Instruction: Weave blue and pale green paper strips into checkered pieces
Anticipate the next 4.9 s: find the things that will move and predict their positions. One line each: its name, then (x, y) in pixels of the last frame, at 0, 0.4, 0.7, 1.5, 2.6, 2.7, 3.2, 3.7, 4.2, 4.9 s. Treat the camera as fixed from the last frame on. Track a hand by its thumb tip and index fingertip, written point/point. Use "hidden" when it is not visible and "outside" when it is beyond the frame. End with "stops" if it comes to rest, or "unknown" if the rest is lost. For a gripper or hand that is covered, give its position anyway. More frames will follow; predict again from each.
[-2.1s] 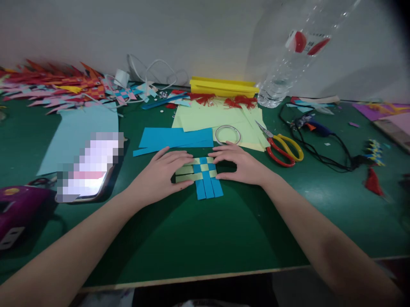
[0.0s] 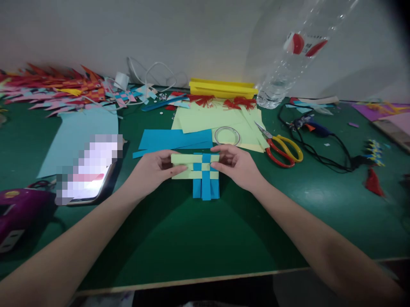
left hand: (187, 168)/(184, 159) (185, 165)/(184, 158) (185, 163)/(183, 154) (185, 163)/(183, 153) (180, 166)/(173, 145) (186, 172)/(183, 154) (190, 184)/(192, 160) (189, 181)/(191, 163) (189, 173)/(193, 157) (191, 176)/(193, 158)
right hand: (212, 166)/(210, 152) (210, 171)/(208, 146) (211, 169)/(208, 145) (212, 168)/(209, 146) (216, 164)/(209, 156) (212, 168)/(205, 163) (209, 180)/(205, 165) (210, 179)/(206, 166) (204, 184)/(198, 174) (205, 184)/(201, 179)

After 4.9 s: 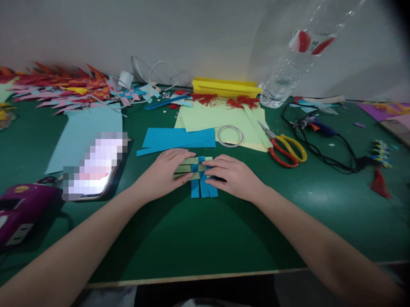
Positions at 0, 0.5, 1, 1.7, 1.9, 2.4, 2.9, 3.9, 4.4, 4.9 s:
left hand: (194, 174)/(196, 157) (195, 176)/(197, 157) (191, 181)/(196, 162) (205, 198)/(207, 185) (204, 197)/(207, 185) (203, 194)/(206, 190) (203, 190)/(206, 191) (203, 173)/(207, 162) (203, 163)/(205, 157) (202, 163)/(204, 158)
right hand: (208, 182)/(204, 178) (208, 183)/(205, 176) (208, 182)/(205, 176) (211, 172)/(204, 165) (212, 173)/(208, 168) (212, 173)/(208, 172) stops

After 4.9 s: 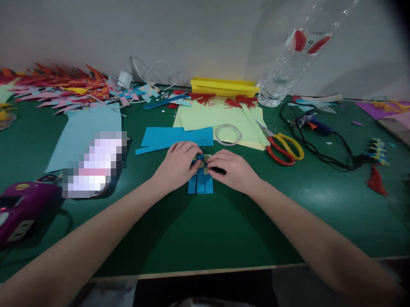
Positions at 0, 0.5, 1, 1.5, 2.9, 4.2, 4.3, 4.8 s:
left hand: (200, 161)/(202, 157) (194, 163)/(202, 162) (196, 173)/(200, 160) (189, 179)/(192, 165) (183, 173)/(187, 169) (186, 174)/(188, 169) (188, 175)/(192, 167) (197, 196)/(200, 180)
right hand: (210, 171)/(206, 170) (210, 171)/(206, 170) (210, 172)/(206, 171) (203, 185)/(197, 174) (198, 197)/(189, 181) (208, 169)/(202, 158) (208, 170)/(201, 159) (208, 178)/(198, 162)

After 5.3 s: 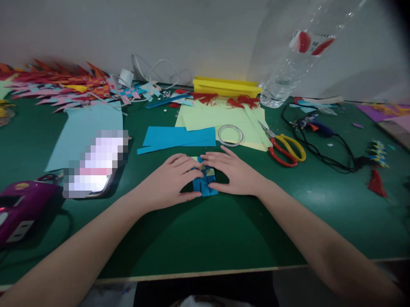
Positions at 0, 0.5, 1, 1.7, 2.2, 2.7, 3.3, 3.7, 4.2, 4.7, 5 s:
thin white tape roll: (230, 135) (230, 135) (230, 135) (230, 135) (230, 135) (230, 135) (230, 135) (231, 135) (231, 137) (220, 136) (206, 151)
left hand: (200, 193)/(203, 178) (201, 195)/(205, 179) (201, 195)/(205, 182) (200, 193)/(211, 182) (202, 195)/(214, 175) (203, 197)/(215, 176) (200, 182)/(209, 159) unknown
right hand: (210, 186)/(200, 165) (210, 187)/(200, 164) (210, 187)/(200, 165) (216, 175)/(215, 176) (217, 176)/(217, 180) (216, 173)/(216, 175) (234, 149)/(231, 141) (236, 148)/(233, 145) (235, 147)/(231, 148) (228, 150)/(222, 150) (213, 173)/(207, 171)

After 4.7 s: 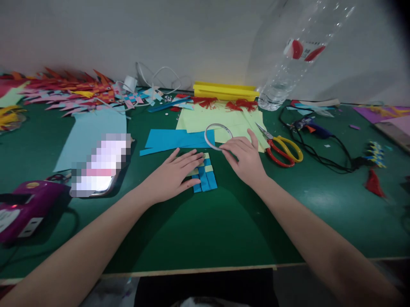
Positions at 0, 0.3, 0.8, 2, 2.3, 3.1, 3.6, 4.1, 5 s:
thin white tape roll: (218, 137) (205, 151) (199, 155) (198, 155) (195, 149) (185, 151) stops
left hand: (201, 181)/(207, 161) (197, 169)/(203, 158) (189, 160)/(189, 165) (194, 170)/(197, 161) (191, 165)/(195, 160) (192, 166)/(191, 167) stops
right hand: (226, 151)/(221, 151) (211, 172)/(205, 170) (215, 170)/(204, 169) (209, 180)/(192, 165) (210, 177)/(196, 160) (209, 181)/(193, 173) (210, 183)/(196, 179) (210, 182)/(196, 177) (206, 196)/(193, 182)

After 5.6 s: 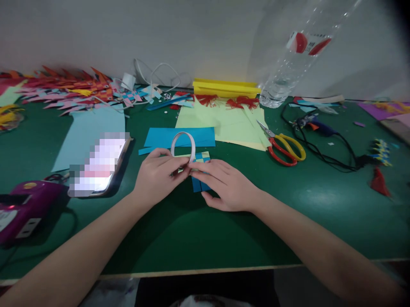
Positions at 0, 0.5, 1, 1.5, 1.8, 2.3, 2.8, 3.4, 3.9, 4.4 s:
thin white tape roll: (183, 150) (183, 150) (185, 151) (186, 151) (186, 152) (188, 153) (189, 154) (192, 156) stops
cut pale green paper sheet: (243, 129) (243, 129) (243, 129) (243, 129) (243, 129) (250, 126) (249, 138) (289, 177) (296, 181) (276, 178)
right hand: (205, 193)/(190, 175) (217, 166)/(209, 162) (216, 162)/(217, 155) (218, 159)/(218, 159) (245, 139)/(247, 136) (244, 141)/(241, 129) (260, 137)/(262, 126) (285, 140)/(285, 137) (280, 120)/(274, 132) (260, 133)/(262, 137)

